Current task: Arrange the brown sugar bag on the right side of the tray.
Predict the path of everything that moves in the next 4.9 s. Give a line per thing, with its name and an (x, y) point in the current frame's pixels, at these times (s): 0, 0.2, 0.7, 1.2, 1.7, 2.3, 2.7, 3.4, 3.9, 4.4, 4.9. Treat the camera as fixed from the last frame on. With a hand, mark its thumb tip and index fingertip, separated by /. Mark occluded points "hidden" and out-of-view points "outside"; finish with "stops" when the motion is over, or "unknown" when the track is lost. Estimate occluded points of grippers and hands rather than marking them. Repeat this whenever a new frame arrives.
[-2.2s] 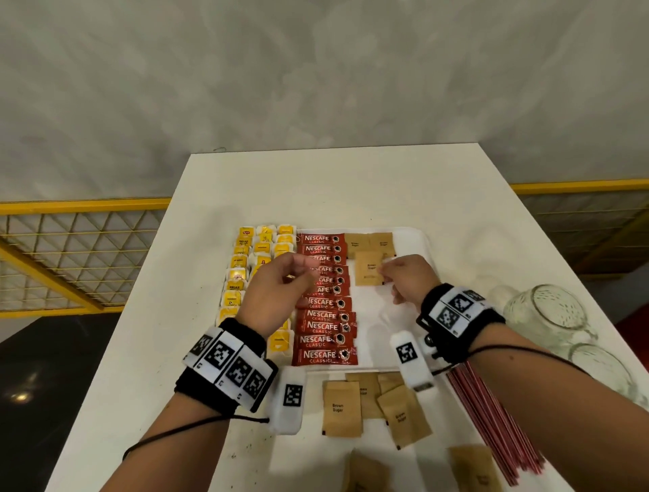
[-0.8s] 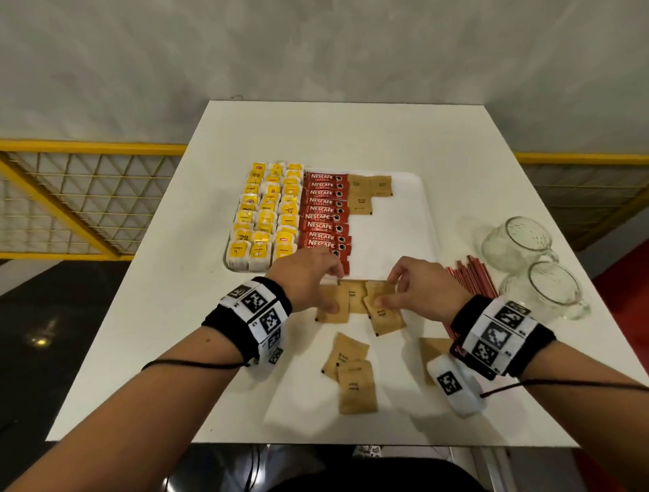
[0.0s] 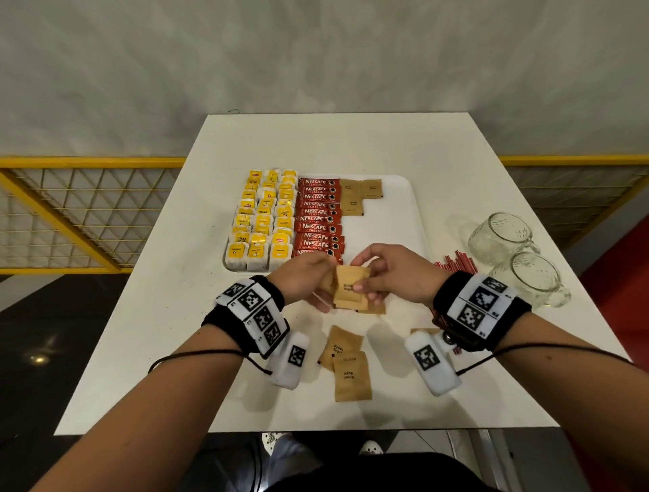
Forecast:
brown sugar packet: hidden hidden hidden hidden hidden hidden hidden (310, 209) (298, 203) (304, 207) (329, 198)
brown sugar packet: (351, 287) (343, 284) (332, 272) (325, 266) (319, 211) (317, 206) (320, 204) (344, 209) (356, 216) (355, 216) hidden
brown sugar packet: (375, 306) (375, 306) (373, 301) (368, 300) (375, 204) stops
left hand: (337, 257)/(342, 270) (350, 268)/(347, 274) (336, 259)/(336, 259) (330, 255)/(327, 253) (319, 196)/(316, 199) (317, 194)/(315, 195) (314, 201)/(317, 195) (311, 208)/(310, 197) (297, 203)/(292, 199) (310, 212)/(298, 204) (322, 204)/(312, 191)
right hand: (357, 292)/(355, 270) (350, 283)/(356, 261) (371, 309)/(366, 289) (371, 308)/(375, 296) (378, 203)/(384, 203) (378, 202)/(382, 206) (385, 196)/(395, 204) (354, 216)/(357, 216) (363, 220)/(365, 222) (360, 212)/(370, 216) (336, 202)/(340, 204)

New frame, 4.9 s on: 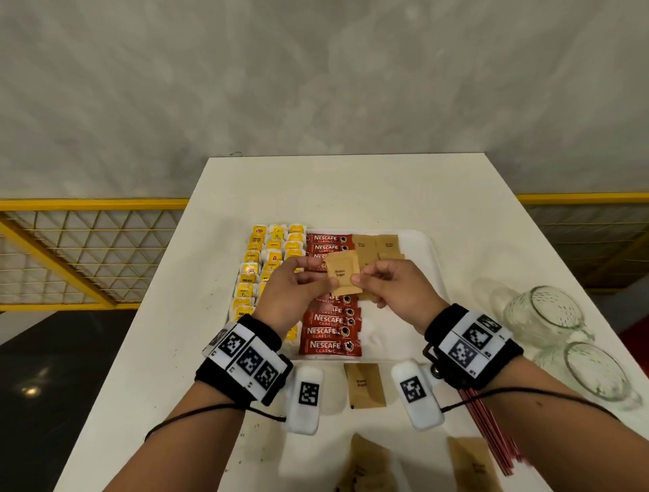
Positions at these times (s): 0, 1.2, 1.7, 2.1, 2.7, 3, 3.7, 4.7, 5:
brown sugar packet: (344, 273) (396, 284) stops
brown sugar packet: (365, 385) (365, 385) (365, 385) (365, 385) (365, 385) (365, 385) (363, 390) (370, 372) (390, 312)
brown sugar packet: (474, 465) (474, 465) (474, 465) (474, 465) (449, 443) (397, 434) (320, 392) (333, 383) (330, 345)
brown sugar packet: (375, 489) (375, 489) (375, 489) (375, 489) (361, 437) (346, 414) hidden hidden hidden
brown sugar packet: (369, 458) (369, 458) (369, 458) (369, 458) (340, 460) (339, 452) hidden hidden hidden
left hand: (336, 282)/(323, 264) (333, 282)/(328, 270) (384, 383)/(382, 361) outside/(388, 442) (379, 477)/(354, 443) (361, 443)/(349, 447) (336, 391)/(328, 373) (344, 373)/(338, 356) (337, 334)/(331, 321)
right hand: (352, 278)/(356, 280) (406, 281)/(409, 285) (395, 358)/(395, 346) (464, 480)/(443, 415) (461, 469)/(450, 429) (411, 439)/(407, 424) (381, 388)/(357, 381) (374, 385)/(379, 375) (396, 314)/(397, 312)

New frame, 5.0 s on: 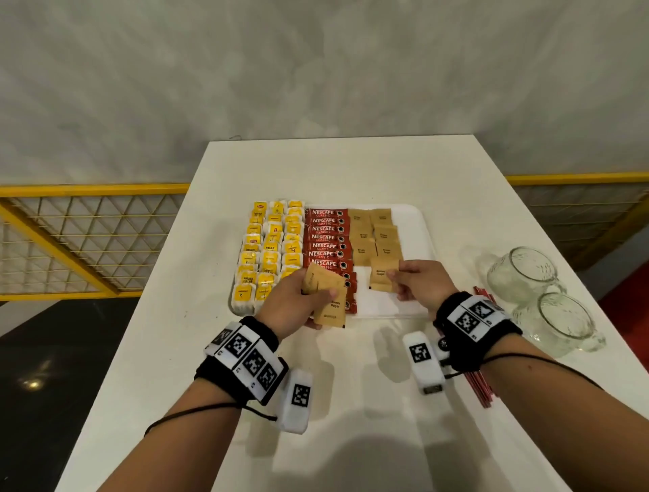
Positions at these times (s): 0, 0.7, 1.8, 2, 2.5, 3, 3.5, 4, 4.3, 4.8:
brown sugar packet: (383, 274) (368, 266) stops
brown sugar packet: (329, 300) (315, 277) (401, 247) (397, 266) stops
brown sugar packet: hidden hidden (328, 252) (324, 254) (328, 253) (349, 252) (355, 260) (380, 236) (372, 290) (370, 293)
brown sugar packet: hidden hidden (332, 274) (330, 275) (334, 275) (348, 279) (332, 258) (324, 240) (313, 255) (312, 262)
left hand: (335, 287)/(329, 278) (318, 264)/(313, 258) (329, 250)/(334, 248) (323, 252)/(329, 249) (323, 247)/(329, 249) (343, 271)/(347, 255) (354, 268)/(343, 237) (322, 239)/(319, 226) (310, 256)/(308, 242) (305, 263)/(304, 244)
right hand: (389, 274)/(390, 273) (372, 261)/(380, 265) (414, 243)/(409, 251) (408, 261)/(408, 272) (407, 250)/(412, 258) (354, 257)/(362, 253) (360, 248)/(357, 241) (387, 240)/(389, 231) (380, 291)/(383, 271) (381, 279)/(381, 275)

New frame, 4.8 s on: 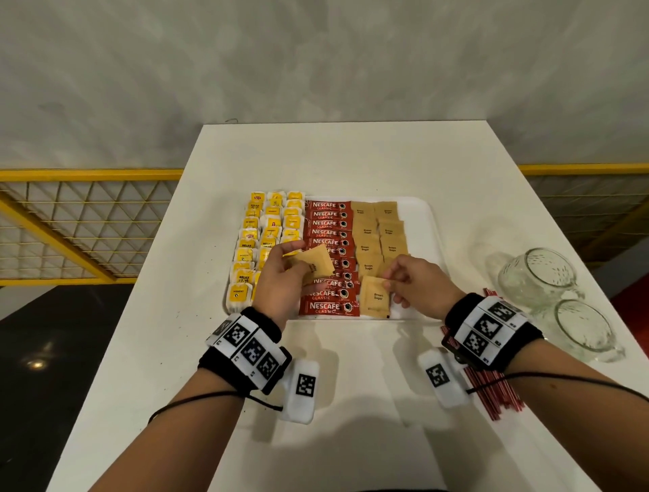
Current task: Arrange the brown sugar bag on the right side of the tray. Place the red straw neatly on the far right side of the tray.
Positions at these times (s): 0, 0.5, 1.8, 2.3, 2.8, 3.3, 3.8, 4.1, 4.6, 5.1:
brown sugar packet: (312, 263) (349, 269) (403, 291) stops
bundle of red straws: (494, 385) (494, 385) (494, 385) (494, 385) (524, 383) (525, 391) (457, 372) (397, 377) (358, 362) (357, 331)
left hand: (306, 265)/(305, 244) (336, 277)/(337, 244) (351, 270)/(352, 260) (425, 346)/(421, 340) (479, 367)/(454, 370) (486, 377)/(457, 370) (427, 384)/(414, 340) (366, 377)/(371, 340) (345, 354)/(339, 339) (347, 333)/(346, 333)
right hand: (386, 282)/(386, 278) (353, 253)/(352, 246) (412, 290)/(421, 302) (483, 293)/(484, 291) (503, 317)/(503, 328) (509, 333)/(519, 350) (453, 337)/(456, 354) (398, 386)/(388, 346) (365, 359)/(363, 349) (354, 288)/(380, 319)

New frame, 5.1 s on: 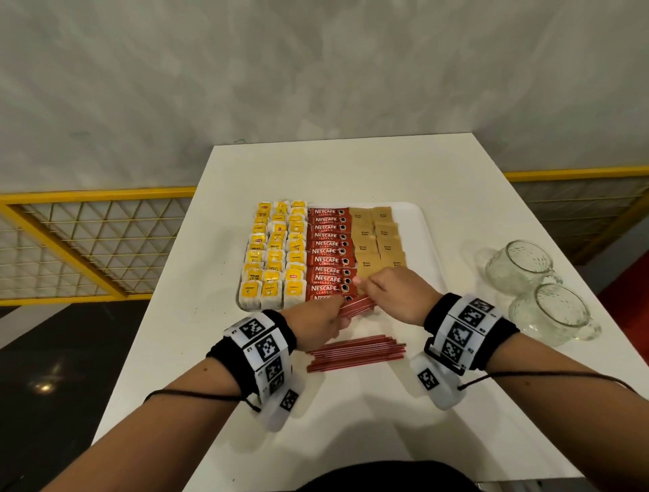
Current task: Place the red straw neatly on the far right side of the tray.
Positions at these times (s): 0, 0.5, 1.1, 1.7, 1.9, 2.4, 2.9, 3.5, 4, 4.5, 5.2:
bundle of red straws: (354, 306) (346, 259) (333, 248) (334, 246) (342, 249) (358, 261) (349, 272) (355, 261) (359, 258) (341, 259) (319, 247)
left hand: (348, 319)/(347, 319) (360, 268)/(362, 275) (353, 252)/(356, 261) (355, 256)/(359, 262) (360, 266)/(359, 276) (371, 281)/(369, 295) (360, 289)/(355, 274) (350, 241)/(361, 268) (376, 281)/(368, 298) (367, 262)/(362, 277) (348, 249)/(345, 261)
right hand: (352, 278)/(377, 305) (347, 244)/(350, 211) (333, 311)/(330, 212) (334, 308)/(336, 215) (331, 318)/(335, 217) (374, 213)/(349, 213) (357, 245)/(380, 276) (370, 231)/(388, 254) (387, 192)/(361, 199) (352, 225)/(368, 182) (316, 301)/(345, 193)

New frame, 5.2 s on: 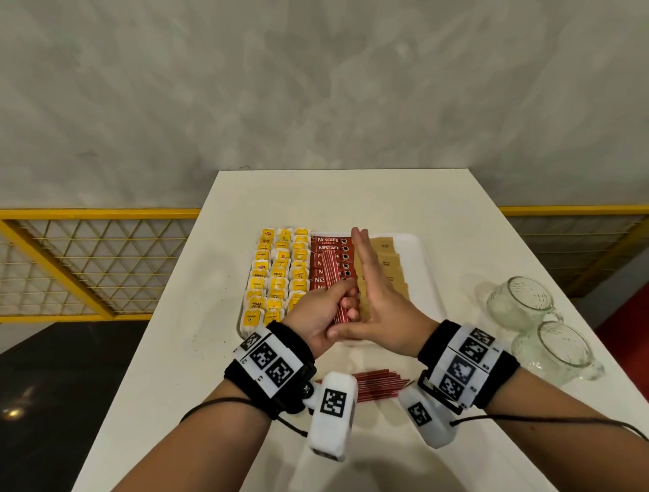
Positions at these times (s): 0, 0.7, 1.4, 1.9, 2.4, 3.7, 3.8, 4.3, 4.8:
bundle of red straws: (335, 284) (362, 282) (413, 258) (420, 257) (417, 263) stops
left hand: (355, 282)/(353, 294) (383, 298)/(377, 308) (418, 280)/(412, 286) (428, 261)/(420, 262) (409, 265)/(415, 267) (425, 287)/(410, 244) (424, 285)/(411, 243) (418, 297)/(405, 256) (377, 387)/(362, 359)
right hand: (324, 335)/(355, 228) (367, 279)/(374, 225) (405, 246)/(412, 259) (414, 243)/(426, 249) (408, 248)/(417, 252) (426, 292)/(415, 250) (426, 291)/(415, 248) (416, 301)/(407, 261) (382, 409)/(369, 369)

